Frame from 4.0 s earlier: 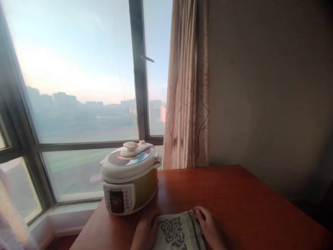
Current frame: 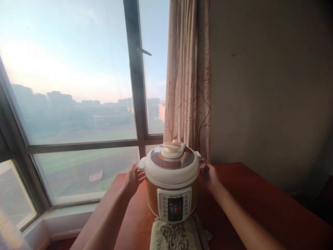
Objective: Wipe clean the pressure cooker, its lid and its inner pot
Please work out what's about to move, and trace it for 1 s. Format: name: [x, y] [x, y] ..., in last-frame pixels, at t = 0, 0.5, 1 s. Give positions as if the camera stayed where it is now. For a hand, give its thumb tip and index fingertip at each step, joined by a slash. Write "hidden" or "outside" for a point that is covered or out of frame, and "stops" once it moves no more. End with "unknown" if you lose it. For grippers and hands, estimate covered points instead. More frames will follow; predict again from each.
left hand: [139, 163]/[144, 167] [141, 163]/[144, 166] [144, 160]/[147, 159]
right hand: [203, 162]/[202, 160] [206, 170]/[204, 170] [203, 161]/[203, 164]

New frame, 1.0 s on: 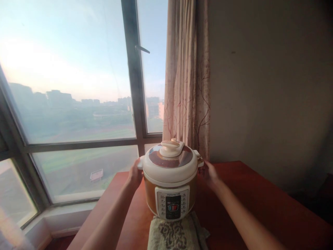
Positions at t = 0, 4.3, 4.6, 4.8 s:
white and gold pressure cooker: [170, 180] [170, 181] [170, 186] [171, 189]
patterned beige towel: [175, 233] [187, 142] stops
left hand: [143, 159]/[146, 158] [143, 161]/[146, 164] [143, 164]/[146, 167] [142, 166]/[145, 169]
right hand: [202, 159]/[201, 163] [182, 147]/[184, 144] [183, 148]/[187, 150] [184, 149]/[188, 153]

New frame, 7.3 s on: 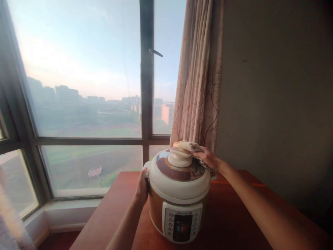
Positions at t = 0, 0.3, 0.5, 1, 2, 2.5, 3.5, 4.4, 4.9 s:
patterned beige towel: [194, 149] [198, 152] [197, 153] [196, 155] [198, 154] [182, 143] [187, 146] [201, 166] [193, 153]
right hand: [193, 153]/[187, 152] [197, 157]/[192, 158] unknown

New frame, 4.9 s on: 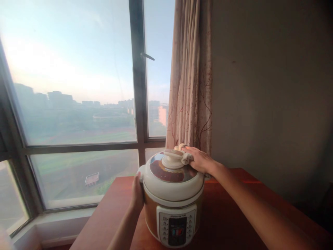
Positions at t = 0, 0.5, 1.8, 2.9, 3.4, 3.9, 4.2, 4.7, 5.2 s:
patterned beige towel: [187, 155] [195, 172] hidden [189, 189] [196, 153] [174, 147] [169, 149] [187, 151] [193, 183]
right hand: [190, 162]/[182, 149] [187, 188]/[180, 165] unknown

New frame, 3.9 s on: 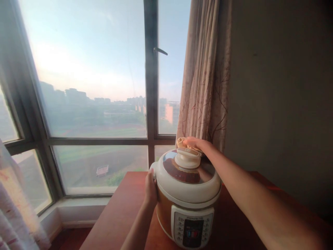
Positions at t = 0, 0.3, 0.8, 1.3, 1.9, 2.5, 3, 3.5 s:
patterned beige towel: [186, 145] [182, 147] [202, 150] [210, 185] [212, 157] [212, 181] [155, 194] [123, 170]
left hand: [155, 168]/[162, 167] [154, 168]/[161, 169] [153, 168]/[160, 170] [154, 167]/[160, 166] [153, 167]/[161, 167] [150, 172]/[151, 169] [133, 218]/[138, 195] [137, 167]/[133, 168]
right hand: [179, 144]/[181, 142] [179, 147]/[180, 150] [202, 152]/[192, 148] [209, 213]/[198, 179] [202, 153]/[199, 152] [199, 196]/[197, 168] [134, 240]/[138, 183] [207, 158]/[202, 150]

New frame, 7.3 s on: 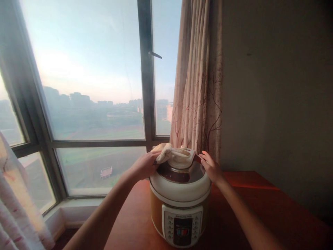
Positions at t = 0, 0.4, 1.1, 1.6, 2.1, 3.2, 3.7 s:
patterned beige towel: [160, 156] [158, 176] [161, 152] [165, 155] [160, 172] [175, 144] [148, 159]

